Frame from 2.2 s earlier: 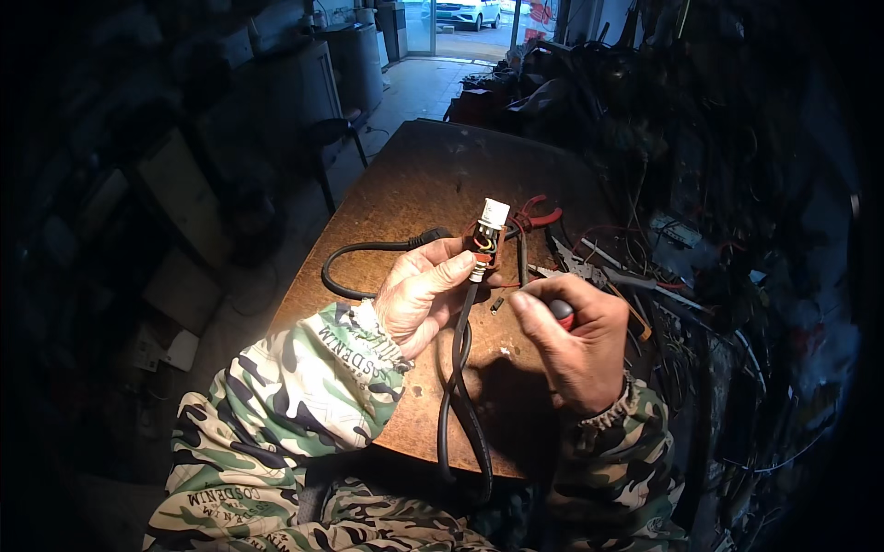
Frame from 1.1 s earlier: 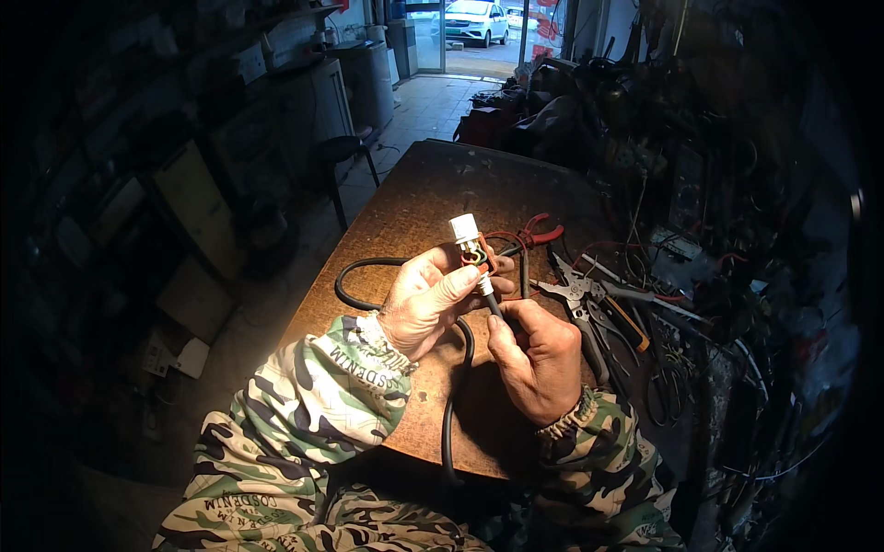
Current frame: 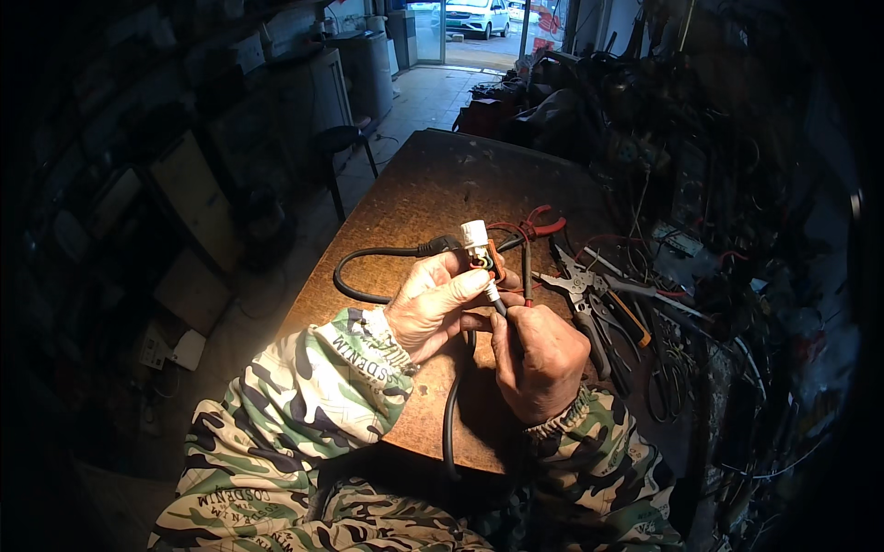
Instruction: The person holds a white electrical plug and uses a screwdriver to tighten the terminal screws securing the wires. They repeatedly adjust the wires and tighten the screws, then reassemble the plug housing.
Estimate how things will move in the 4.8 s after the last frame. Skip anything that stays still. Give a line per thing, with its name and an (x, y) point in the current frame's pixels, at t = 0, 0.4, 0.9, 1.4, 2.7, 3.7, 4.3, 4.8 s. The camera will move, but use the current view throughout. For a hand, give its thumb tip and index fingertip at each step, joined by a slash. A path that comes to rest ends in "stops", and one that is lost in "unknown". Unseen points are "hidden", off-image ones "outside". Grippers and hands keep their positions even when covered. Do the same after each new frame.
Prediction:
black power cord with white-tipped brown plug: (481, 258) (481, 251) (486, 250) (478, 236) (487, 254) (501, 256) (513, 282) (515, 300)
red-handled screwdriver: (512, 316) (518, 316) (524, 315) (530, 315) hidden (560, 287) (564, 292) (563, 302)
left hand: (486, 270)/(498, 263) (487, 272)/(501, 247) (485, 274)/(499, 249) (463, 251)/(490, 236) (478, 258)/(502, 264) (486, 264)/(506, 261) (486, 272)/(497, 271) (495, 285)/(497, 286)
right hand: (508, 318)/(513, 314) (509, 309)/(516, 308) (503, 310)/(512, 311) (514, 326)/(518, 302) (533, 285)/(523, 285) (532, 282)/(531, 286) (525, 291)/(530, 275) (524, 309)/(520, 285)

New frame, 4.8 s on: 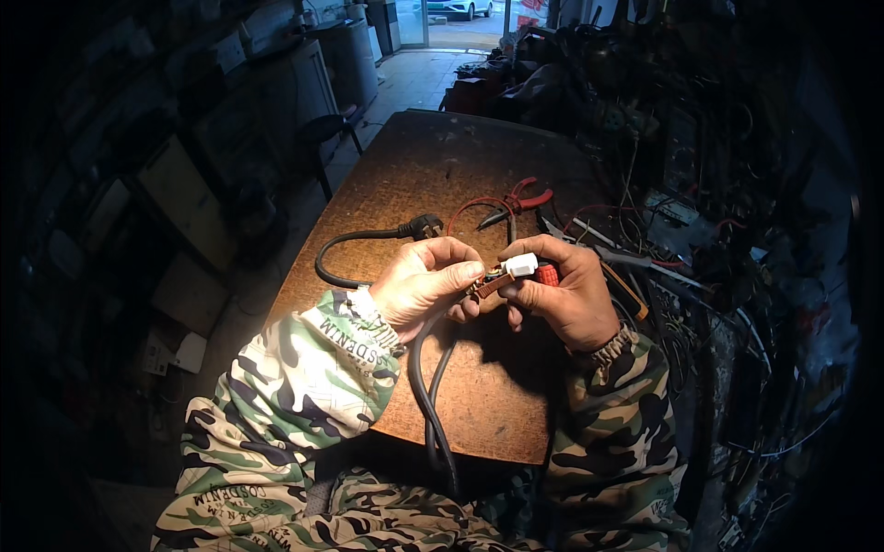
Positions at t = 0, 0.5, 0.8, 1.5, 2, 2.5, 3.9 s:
black power cord with white-tipped brown plug: (497, 276) (493, 260) (484, 245) (494, 255) (494, 258) (499, 255) (481, 240)
red-handled screwdriver: (547, 275) (543, 267) (545, 264) (536, 270) (538, 270) (534, 269) (547, 301)
left hand: (474, 261)/(478, 263) (489, 282)/(482, 261) (479, 263)/(483, 260) (488, 282)/(479, 270) (488, 283)/(482, 274) (487, 281)/(493, 274) (479, 259)/(482, 259)
right hand: (506, 285)/(500, 260) (502, 268)/(502, 250) (506, 259)/(507, 258) (496, 267)/(503, 269) (495, 267)/(506, 266) (495, 271)/(510, 271) (562, 248)/(564, 240)

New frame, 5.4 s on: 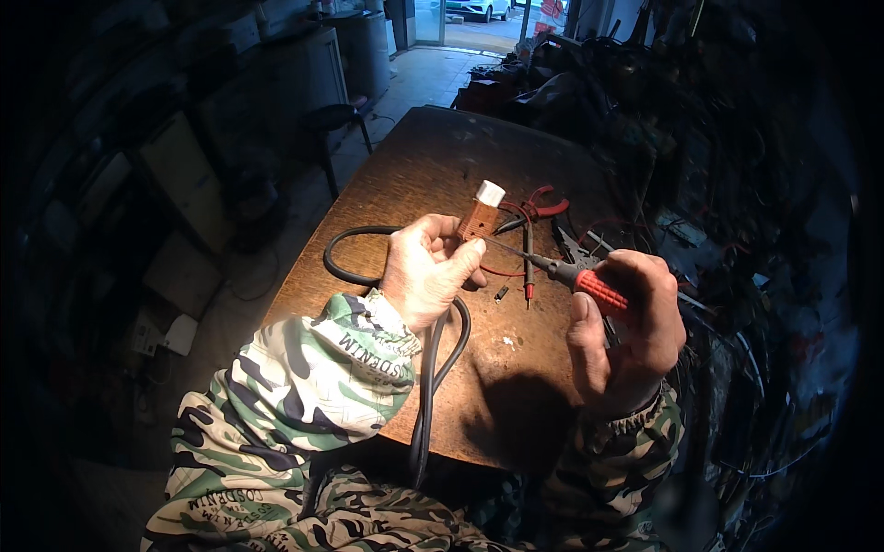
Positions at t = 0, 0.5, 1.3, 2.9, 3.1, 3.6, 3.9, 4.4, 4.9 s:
black power cord with white-tipped brown plug: (481, 219) (484, 197) (534, 275) (535, 261) (538, 260) (531, 264) (541, 267) (546, 271) (534, 265)
red-handled screwdriver: (569, 275) (573, 245) (588, 281) (585, 274) (585, 274) (575, 272) (585, 277) (599, 282) (591, 275)
left hand: (483, 241)/(472, 229) (465, 217)/(472, 206) (494, 292)/(521, 275) (494, 266)/(518, 255) (498, 268)/(522, 257) (498, 272)/(522, 263) (499, 270)/(524, 261) (498, 263)/(523, 257) (497, 263)/(522, 255)
right hand: (576, 284)/(616, 259) (606, 252)/(598, 248) (611, 272)/(596, 276) (604, 257)/(592, 253) (602, 263)/(592, 255) (596, 263)/(586, 256) (604, 262)/(591, 262) (610, 247)/(592, 268) (611, 251)/(591, 261)

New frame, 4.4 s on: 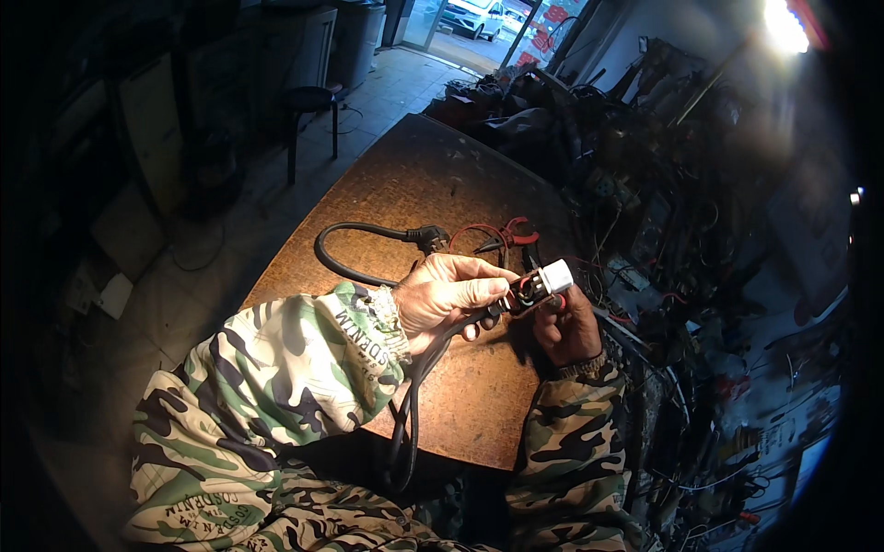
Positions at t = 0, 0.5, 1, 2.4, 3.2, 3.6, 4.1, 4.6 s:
black power cord with white-tipped brown plug: (529, 288) (519, 281) (519, 285) (516, 266) (514, 293) (511, 287) (507, 281) (504, 278)
red-handled screwdriver: (555, 302) (549, 296) (545, 298) (542, 287) (518, 312) (519, 308) stops
left hand: (489, 276)/(509, 274) (488, 276)/(508, 272) (484, 276)/(503, 274) (484, 259)/(501, 262) (489, 278)/(500, 279) (487, 274)/(496, 277) (484, 266)/(490, 273) (484, 265)/(496, 271)
right hand: (569, 274)/(550, 289) (570, 278)/(551, 283) (569, 264)/(552, 279) (566, 274)/(549, 281) (516, 320)/(508, 300) (516, 322)/(510, 301) (517, 319)/(512, 299) (519, 316)/(524, 300)

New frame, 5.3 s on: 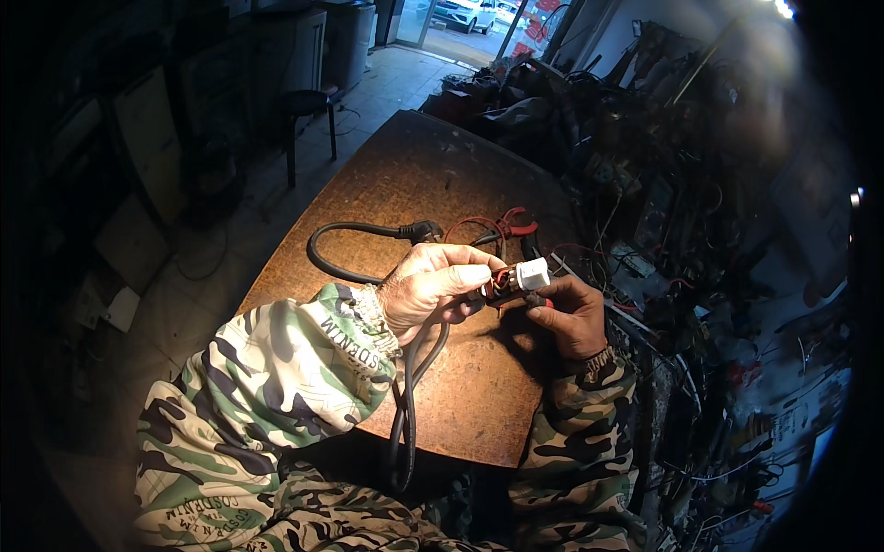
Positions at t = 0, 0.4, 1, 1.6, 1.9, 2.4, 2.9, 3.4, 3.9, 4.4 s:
black power cord with white-tipped brown plug: (508, 282) (507, 278) (509, 283) (502, 283) (500, 283) (505, 293) (503, 284) (504, 275) (500, 254) (510, 294)
red-handled screwdriver: (536, 299) (553, 294) (557, 295) (553, 292) (554, 293) (552, 298) (552, 294) (550, 297) (580, 257) (570, 284)
left hand: (486, 269)/(502, 270) (484, 267)/(503, 268) (487, 268)/(503, 265) (479, 268)/(497, 266) (477, 269)/(495, 265) (484, 280)/(501, 279) (479, 270)/(497, 269) (475, 263)/(494, 264) (486, 267)/(496, 254) (498, 308)/(497, 282)
right hand: (531, 312)/(538, 294) (561, 308)/(564, 285) (580, 289)/(569, 287) (578, 276)/(563, 281) (575, 276)/(560, 285) (579, 277)/(565, 289) (580, 282)/(561, 284) (576, 280)/(556, 293) (593, 271)/(579, 272) (531, 292)/(524, 286)

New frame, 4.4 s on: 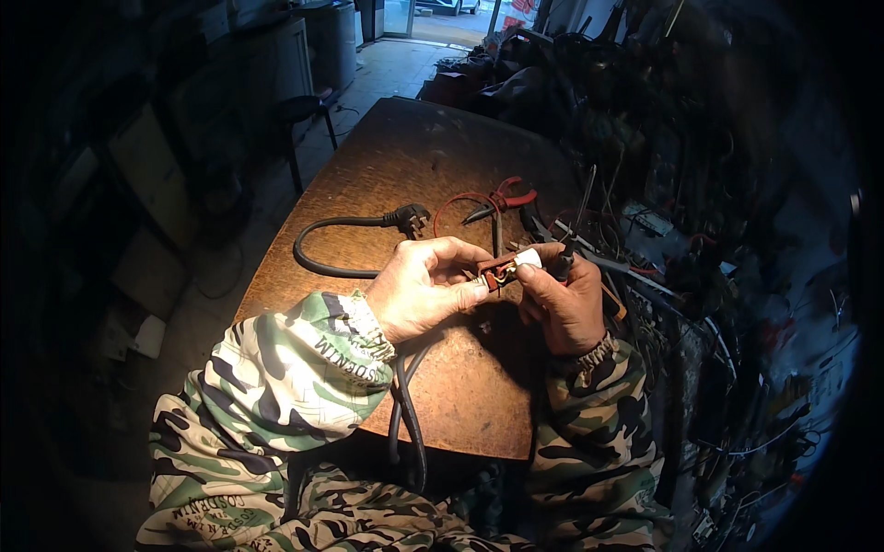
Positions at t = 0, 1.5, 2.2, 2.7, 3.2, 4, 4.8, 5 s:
black power cord with white-tipped brown plug: (503, 270) (495, 284) (496, 273) (493, 272) (495, 277) (484, 272) stops
red-handled screwdriver: (569, 251) (545, 263) (551, 253) (535, 262) (528, 265) (511, 268) (522, 260) (521, 260)
left hand: (489, 288)/(489, 259) (459, 305)/(457, 297) (472, 301)/(466, 277) (476, 283)/(470, 265) (478, 290)/(475, 274) (473, 274)/(465, 282) (469, 266)/(463, 274) (469, 265)/(464, 273)
right hand: (525, 266)/(519, 259) (510, 266)/(506, 280) (523, 259)/(505, 260) (504, 284)/(501, 264) (500, 290)/(498, 275) (485, 291)/(484, 278) stops

